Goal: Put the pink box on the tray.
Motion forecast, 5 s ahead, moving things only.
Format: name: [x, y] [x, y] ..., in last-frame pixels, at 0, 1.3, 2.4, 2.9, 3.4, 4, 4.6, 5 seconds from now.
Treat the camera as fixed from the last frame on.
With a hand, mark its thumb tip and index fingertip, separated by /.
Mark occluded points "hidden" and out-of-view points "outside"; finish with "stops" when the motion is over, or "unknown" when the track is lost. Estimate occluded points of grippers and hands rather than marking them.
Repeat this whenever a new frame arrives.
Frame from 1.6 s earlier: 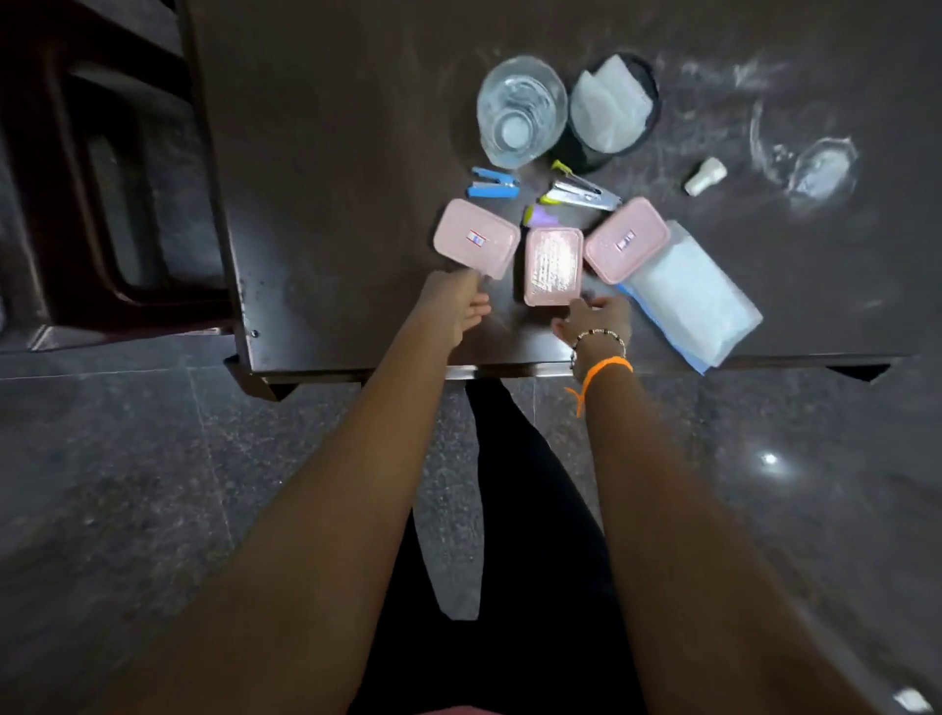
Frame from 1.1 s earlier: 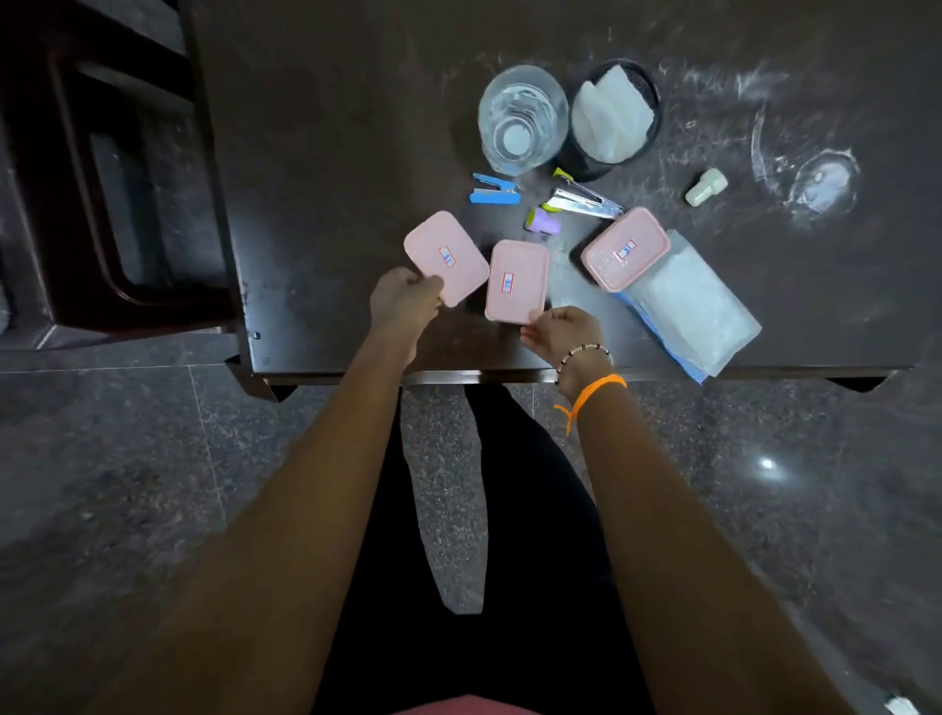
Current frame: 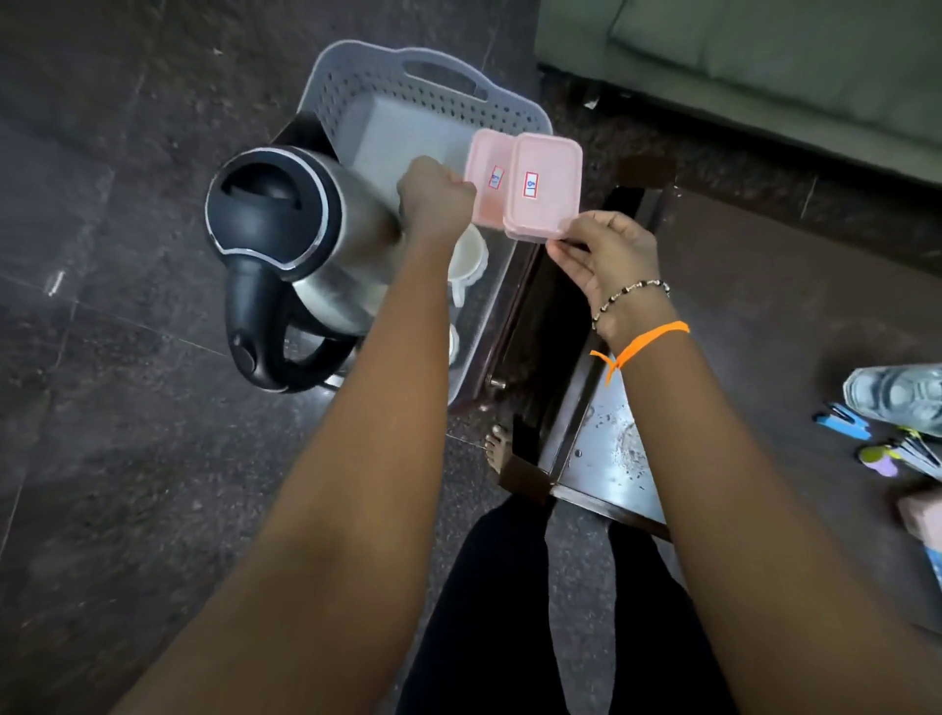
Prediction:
pink lidded box: [543, 186] [498, 180] stops
pink lidded box: [924, 516] [924, 516] [939, 517] [901, 506] [770, 447] [477, 140] [447, 172] [455, 170]
small white bottle: outside outside outside outside [820, 471] [571, 295] [539, 169] [496, 123]
left hand: [458, 196]/[461, 199] [603, 337]/[625, 330] [938, 508]/[918, 498] [894, 516]/[891, 510] [740, 473]/[767, 468] [438, 176]/[429, 111] [412, 165]/[387, 107] [428, 144]/[419, 122]
right hand: [559, 227]/[574, 226] [620, 342]/[623, 346] outside outside [828, 480]/[821, 463] [559, 305]/[553, 281] [526, 181]/[522, 148] [502, 106]/[504, 92]

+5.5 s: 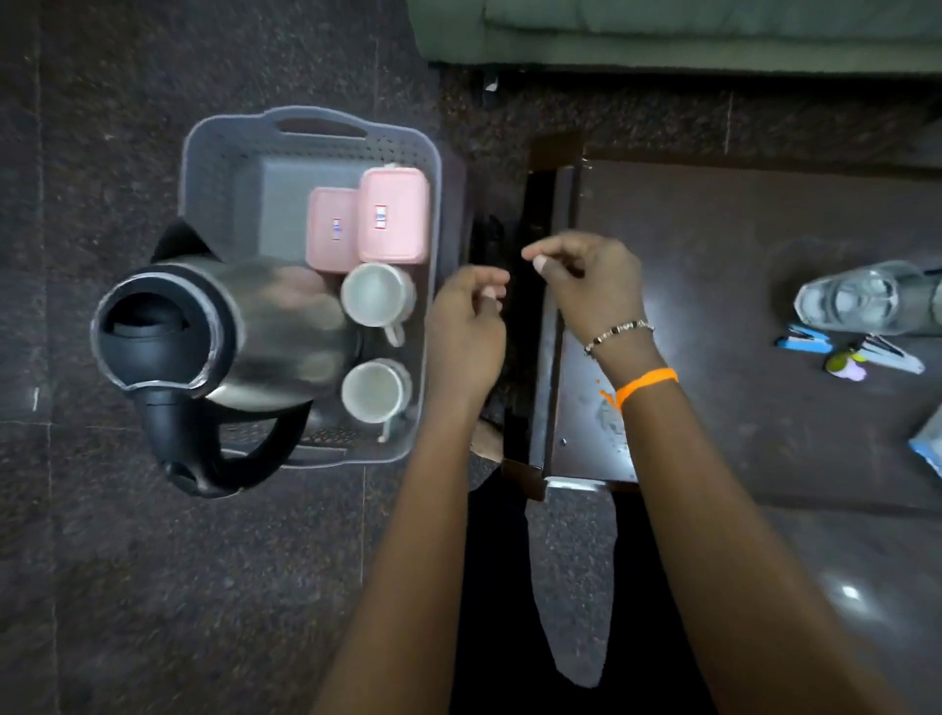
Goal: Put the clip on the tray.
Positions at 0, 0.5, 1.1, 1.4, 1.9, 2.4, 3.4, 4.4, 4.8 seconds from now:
small blue stapler: [805, 341] [805, 341] [793, 343] [780, 365] [662, 379] [331, 220] [282, 230] stops
yellow and silver stapler: [886, 354] [886, 354] [858, 355] [879, 364] [731, 365] [469, 276] [302, 172] stops
left hand: [483, 291]/[505, 276] [793, 395]/[806, 391] [809, 373]/[824, 345] [782, 369]/[784, 344] [669, 409]/[677, 358] [355, 286]/[355, 229] [324, 230]/[330, 222] [696, 363]/[717, 354] [863, 432]/[872, 434]
right hand: [539, 258]/[523, 251] [876, 398]/[855, 386] [899, 381]/[893, 353] [903, 391]/[900, 380] [756, 390]/[746, 386] [490, 294]/[476, 282] [321, 159]/[310, 154] [722, 377]/[711, 372] [911, 445]/[895, 435]

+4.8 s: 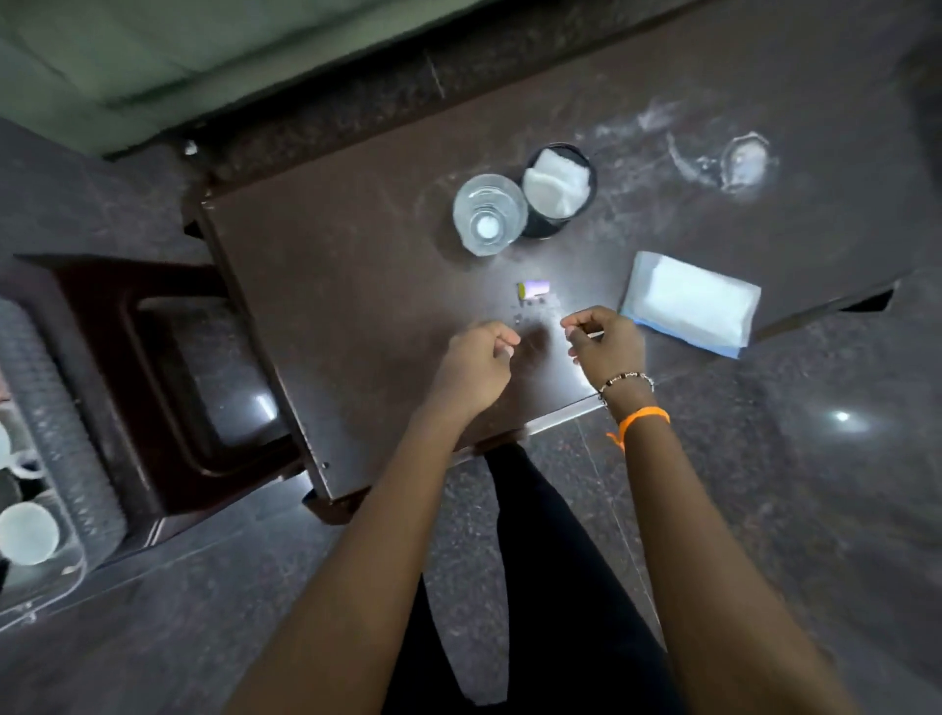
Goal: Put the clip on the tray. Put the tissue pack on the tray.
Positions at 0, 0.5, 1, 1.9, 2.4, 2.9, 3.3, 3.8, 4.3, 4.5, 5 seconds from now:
small purple bottle: [534, 290] [534, 288] [455, 331] outside outside stops
white and blue tissue pack: [692, 304] [692, 304] [692, 304] [692, 304] [692, 304] [692, 304] [692, 304] [657, 326] [474, 354] [372, 369] [78, 434]
left hand: [495, 348]/[516, 342] [528, 313]/[542, 300] [452, 362]/[470, 352] outside outside [292, 393]/[309, 376] [508, 363]/[523, 356] [547, 359]/[557, 355] [435, 347]/[427, 333] [310, 376]/[308, 367] outside/[6, 481]
right hand: [572, 332]/[560, 328] [595, 327]/[577, 323] [526, 334]/[508, 328] [60, 428]/[26, 436] [76, 405]/[57, 411] [337, 339]/[321, 336] [639, 297]/[621, 289] [668, 297]/[660, 279] [475, 331]/[476, 319] [414, 331]/[415, 311] [174, 384]/[126, 361]

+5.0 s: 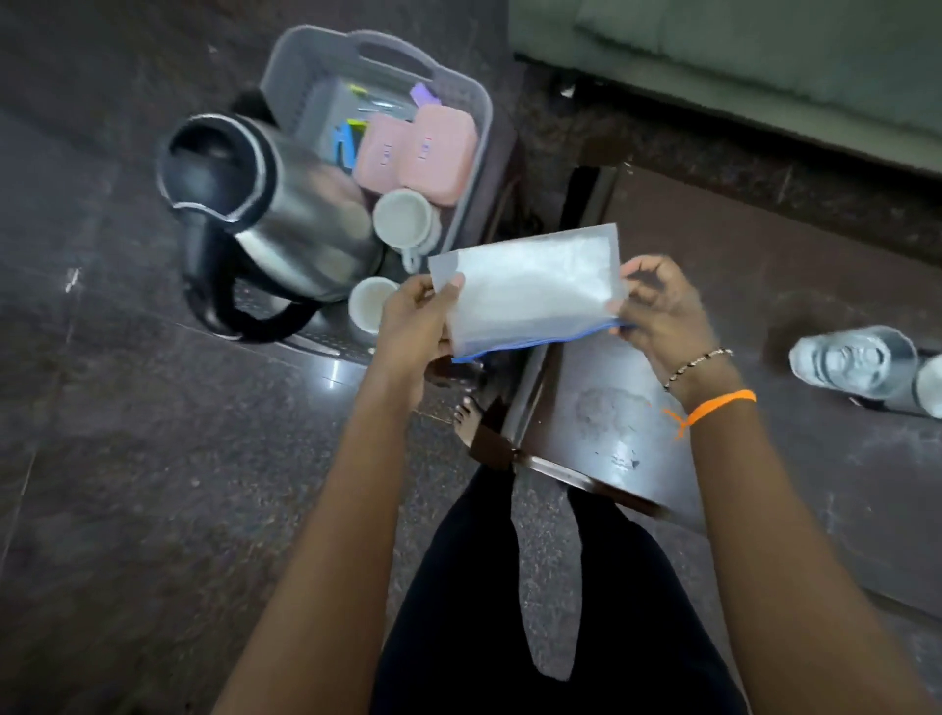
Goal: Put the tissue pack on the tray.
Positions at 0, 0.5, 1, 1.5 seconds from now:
white and blue tissue pack: [528, 290] [357, 98] [346, 117] [345, 119]
left hand: [454, 276]/[462, 281] [389, 244]/[396, 236] [385, 238]/[396, 231] [427, 246]/[440, 238]
right hand: [607, 308]/[622, 275] [434, 146]/[428, 114] [400, 128]/[400, 130] [460, 182]/[441, 174]

